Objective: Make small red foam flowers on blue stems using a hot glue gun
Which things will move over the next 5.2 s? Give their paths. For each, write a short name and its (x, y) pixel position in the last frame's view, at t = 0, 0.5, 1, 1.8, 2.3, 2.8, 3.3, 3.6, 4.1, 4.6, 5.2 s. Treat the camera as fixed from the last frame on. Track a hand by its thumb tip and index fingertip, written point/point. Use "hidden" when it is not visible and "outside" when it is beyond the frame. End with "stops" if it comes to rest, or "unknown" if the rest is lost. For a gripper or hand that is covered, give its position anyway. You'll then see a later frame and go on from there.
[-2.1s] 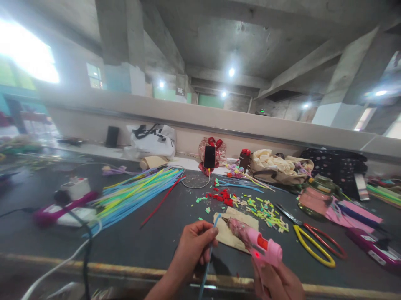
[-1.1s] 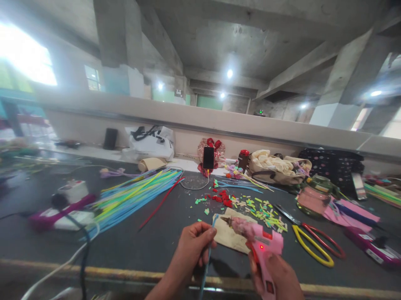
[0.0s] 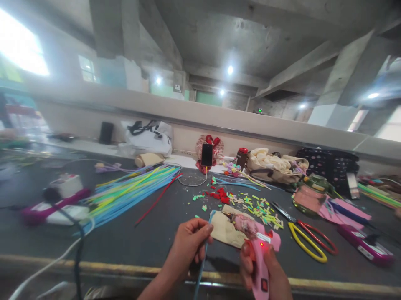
pink hot glue gun: (258, 238) (255, 239) (254, 241) (252, 242) (252, 240) (252, 241) (258, 235) (246, 235) (234, 232) (232, 234) (232, 234)
right hand: (265, 245)/(244, 254) (259, 247)/(244, 262) (250, 246)/(244, 267) (248, 250)/(244, 271) (249, 249)/(243, 272) (248, 250)/(243, 280) (252, 243)/(245, 265) (246, 244)/(245, 237) (243, 241)/(238, 227) (210, 193)/(210, 191) (205, 191)/(205, 188)

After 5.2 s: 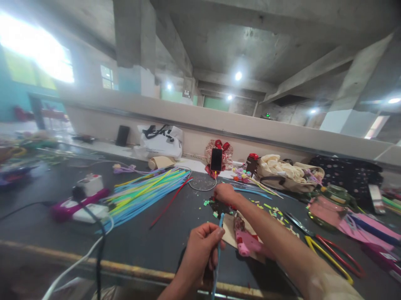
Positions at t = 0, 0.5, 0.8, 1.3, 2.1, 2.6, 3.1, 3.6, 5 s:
blue pipe cleaner stem: (217, 254) (218, 254) (214, 256) (214, 268) (217, 276) (211, 274) (217, 274) (212, 273) (164, 263)
small red foam piece: hidden (220, 184) (224, 222) (221, 244) (229, 257) (224, 252) (232, 260) (248, 242) (239, 240)
left hand: (224, 228)/(222, 240) (223, 227)/(221, 239) (219, 228)/(217, 242) (223, 241)/(219, 253) (227, 255)/(223, 271) (222, 250)/(218, 269) (229, 256)/(225, 272) (236, 249)/(236, 265) (231, 243)/(238, 258)
right hand: (216, 197)/(216, 193) (220, 185)/(219, 185) (231, 234)/(223, 227) (224, 251)/(221, 243) (232, 255)/(229, 258) (232, 245)/(227, 242) (234, 262)/(234, 265) (254, 243)/(254, 247) (245, 241)/(242, 244)

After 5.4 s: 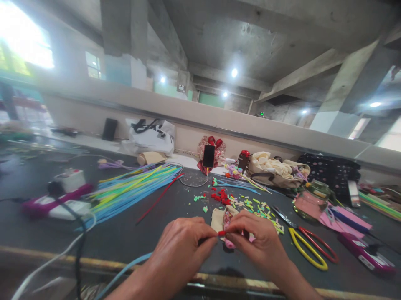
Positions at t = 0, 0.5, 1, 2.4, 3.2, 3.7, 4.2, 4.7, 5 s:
blue pipe cleaner stem: (147, 257) (141, 261) (147, 260) (223, 240) (221, 233) (213, 223) (214, 222) (205, 235) (199, 243)
small red foam piece: (221, 233) (221, 229) (221, 230) (220, 234) (218, 229) (211, 218) (212, 220) (212, 223) (213, 224)
left hand: (214, 237)/(220, 250) (213, 236)/(216, 240) (215, 235)/(226, 234) (219, 239)/(220, 249) (220, 230)/(216, 241) (211, 223)/(211, 231) (212, 223)/(212, 232) (215, 227)/(213, 234) (211, 218)/(213, 235)
right hand: (228, 236)/(225, 237) (227, 232)/(226, 239) (227, 229)/(228, 238) (223, 244)/(219, 237) (223, 239)/(217, 230) (215, 228)/(213, 215) (215, 227)/(214, 222) (217, 227)/(213, 225) (219, 227)/(216, 227)

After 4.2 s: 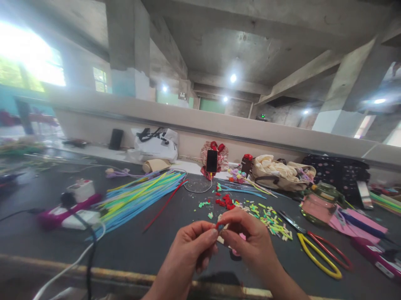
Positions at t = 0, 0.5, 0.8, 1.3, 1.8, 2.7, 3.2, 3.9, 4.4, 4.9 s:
blue pipe cleaner stem: (221, 228) (212, 241) (206, 250) (204, 241) hidden hidden hidden hidden (203, 253) (202, 249)
small red foam piece: (218, 226) (218, 230) (219, 230) (221, 230) (218, 228) (220, 227) (218, 231) (217, 234) (215, 231) (213, 227)
left hand: (218, 230)/(218, 238) (221, 233)/(220, 240) (217, 224)/(220, 242) (222, 236)/(224, 236) (216, 233)/(218, 237) (220, 235)/(221, 235) (223, 235)/(217, 241) (221, 239)/(218, 242) (217, 234)/(211, 244) (215, 231)/(210, 238)
right hand: (222, 234)/(220, 228) (224, 233)/(220, 232) (226, 233)/(222, 233) (225, 233)/(223, 233) (225, 236)/(221, 213) (223, 234)/(218, 230) (223, 236)/(218, 234) (223, 237)/(218, 237) (223, 240)/(215, 226) (226, 230)/(222, 231)

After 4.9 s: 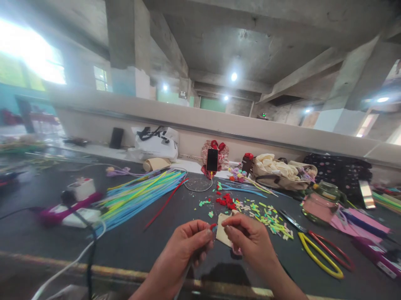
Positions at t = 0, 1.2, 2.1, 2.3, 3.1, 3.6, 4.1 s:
blue pipe cleaner stem: (202, 248) (196, 256) (189, 245) (190, 245) (190, 249) stops
small red foam piece: (213, 226) (210, 215) (207, 202) (207, 204) hidden hidden hidden
left hand: (215, 230)/(210, 238) (207, 224)/(208, 225) (203, 213)/(200, 217) (205, 214)/(201, 217) (206, 220)/(202, 224) stops
right hand: (226, 229)/(222, 230) (208, 230)/(214, 243) (249, 234)/(251, 244) (249, 206)/(250, 215) (225, 194)/(224, 191) (215, 202)/(215, 199) (216, 201)/(216, 198)

